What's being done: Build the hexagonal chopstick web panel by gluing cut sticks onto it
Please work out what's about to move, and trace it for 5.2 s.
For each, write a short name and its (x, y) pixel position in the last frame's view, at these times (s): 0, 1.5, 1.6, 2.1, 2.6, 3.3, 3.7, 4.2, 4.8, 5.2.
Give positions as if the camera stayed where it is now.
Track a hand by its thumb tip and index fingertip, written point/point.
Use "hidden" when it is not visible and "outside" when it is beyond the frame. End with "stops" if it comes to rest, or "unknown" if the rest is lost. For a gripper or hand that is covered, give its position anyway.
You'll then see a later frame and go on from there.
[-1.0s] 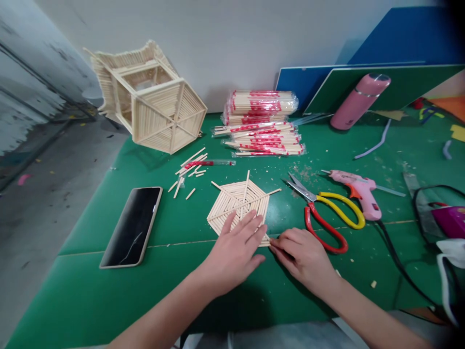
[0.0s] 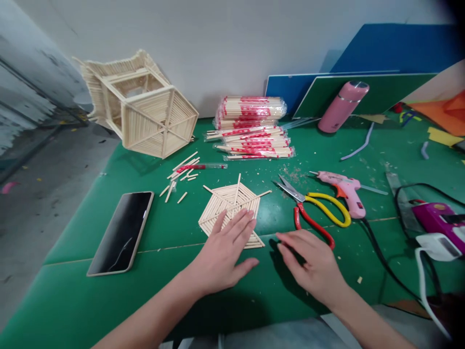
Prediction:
left hand: (255, 259)/(259, 225) (219, 261)/(223, 251) (222, 260)/(226, 251) (223, 255)/(226, 254) (221, 256)/(226, 253) (221, 257)/(227, 254) (220, 255)/(221, 246) (224, 257)/(223, 246) (224, 257)/(225, 247) (229, 256)/(234, 247)
right hand: (283, 248)/(275, 237) (263, 249)/(260, 233) (260, 249)/(257, 235) (260, 249)/(256, 238) (259, 250)/(256, 238) (259, 251)/(255, 238) (259, 248)/(256, 237) (260, 248)/(257, 236) (264, 245)/(259, 231) (286, 237)/(284, 223)

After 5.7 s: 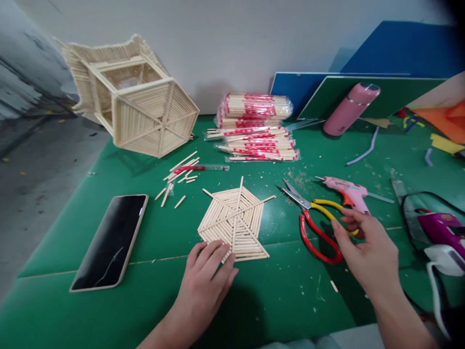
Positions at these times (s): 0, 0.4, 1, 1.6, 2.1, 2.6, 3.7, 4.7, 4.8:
clear chopstick wrapper with red print: hidden hidden hidden hidden hidden (303, 175) (306, 264) (300, 280) (319, 265)
wooden chopstick: hidden hidden hidden hidden hidden (304, 174) (307, 268) (281, 291) (305, 270)
wooden chopstick: hidden hidden hidden hidden hidden (304, 172) (307, 264) (281, 288) (305, 267)
left hand: (234, 265)/(239, 259) (235, 264)/(239, 258) (234, 271)/(238, 259) (187, 167)/(188, 167) unknown
right hand: (335, 224)/(342, 210) (351, 212)/(357, 204) (313, 206)/(315, 196) (300, 210)/(300, 201) (298, 209)/(298, 200) (314, 208)/(308, 189) (330, 261)/(321, 256) (286, 283)/(277, 282) (309, 268)/(301, 263)

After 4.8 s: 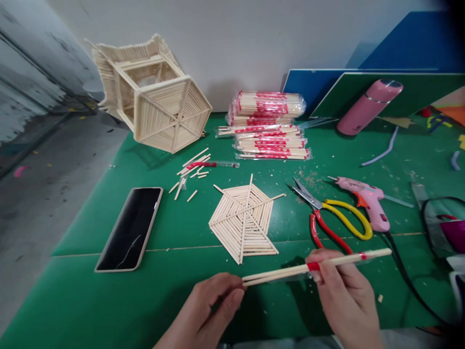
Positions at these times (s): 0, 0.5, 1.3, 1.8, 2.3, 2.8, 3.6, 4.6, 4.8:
clear chopstick wrapper with red print: (331, 264) (314, 277) (385, 171) (288, 181) stops
wooden chopstick: (316, 268) (299, 288) (226, 242) (275, 250) (293, 258) (290, 257) (287, 254) (289, 254) (290, 254)
wooden chopstick: (316, 265) (298, 285) (224, 240) (274, 246) (197, 192) stops
left hand: (244, 289)/(249, 298) (264, 309)/(256, 340) (208, 276)/(213, 276) (234, 282)/(243, 282) (186, 203)/(185, 200) (237, 273)/(246, 266) (241, 263)/(247, 255) (240, 265)/(246, 259) (240, 266)/(246, 260)
right hand: (320, 266)/(312, 260) (302, 279)/(292, 279) (382, 182)/(391, 169) (271, 248)/(260, 256) (303, 242)/(294, 247) (306, 244)/(298, 247) (289, 257)/(279, 250) (294, 257)/(284, 254) (297, 257)/(287, 253)

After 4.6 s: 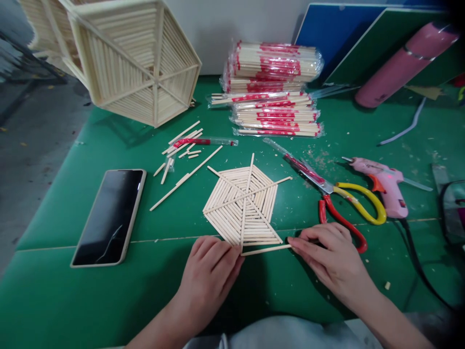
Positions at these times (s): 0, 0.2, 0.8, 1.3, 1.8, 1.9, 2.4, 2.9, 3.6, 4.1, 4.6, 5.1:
wooden chopstick: (294, 245) (296, 245) (298, 242) (325, 238) (291, 253) (291, 251) (298, 242) stops
left hand: (239, 258)/(245, 252) (239, 259)/(245, 252) (239, 257)/(245, 248) (263, 275)/(269, 261) (246, 265)/(253, 262) (247, 265)/(255, 262) (238, 255)/(243, 246) stops
right hand: (299, 247)/(288, 244) (302, 247)/(291, 243) (313, 246)/(304, 240) (319, 240)/(312, 240) (295, 256)/(284, 250) (291, 254)/(281, 250) (294, 245)/(286, 244) stops

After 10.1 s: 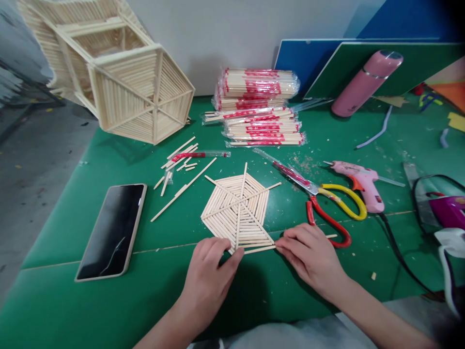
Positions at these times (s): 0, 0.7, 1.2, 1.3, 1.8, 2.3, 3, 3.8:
left hand: (234, 258)/(242, 252) (235, 258)/(242, 257) (232, 259)/(238, 249) (233, 258)/(238, 253) (233, 258)/(239, 257) (233, 259)/(240, 257) (234, 258)/(239, 259) (247, 252)/(250, 258)

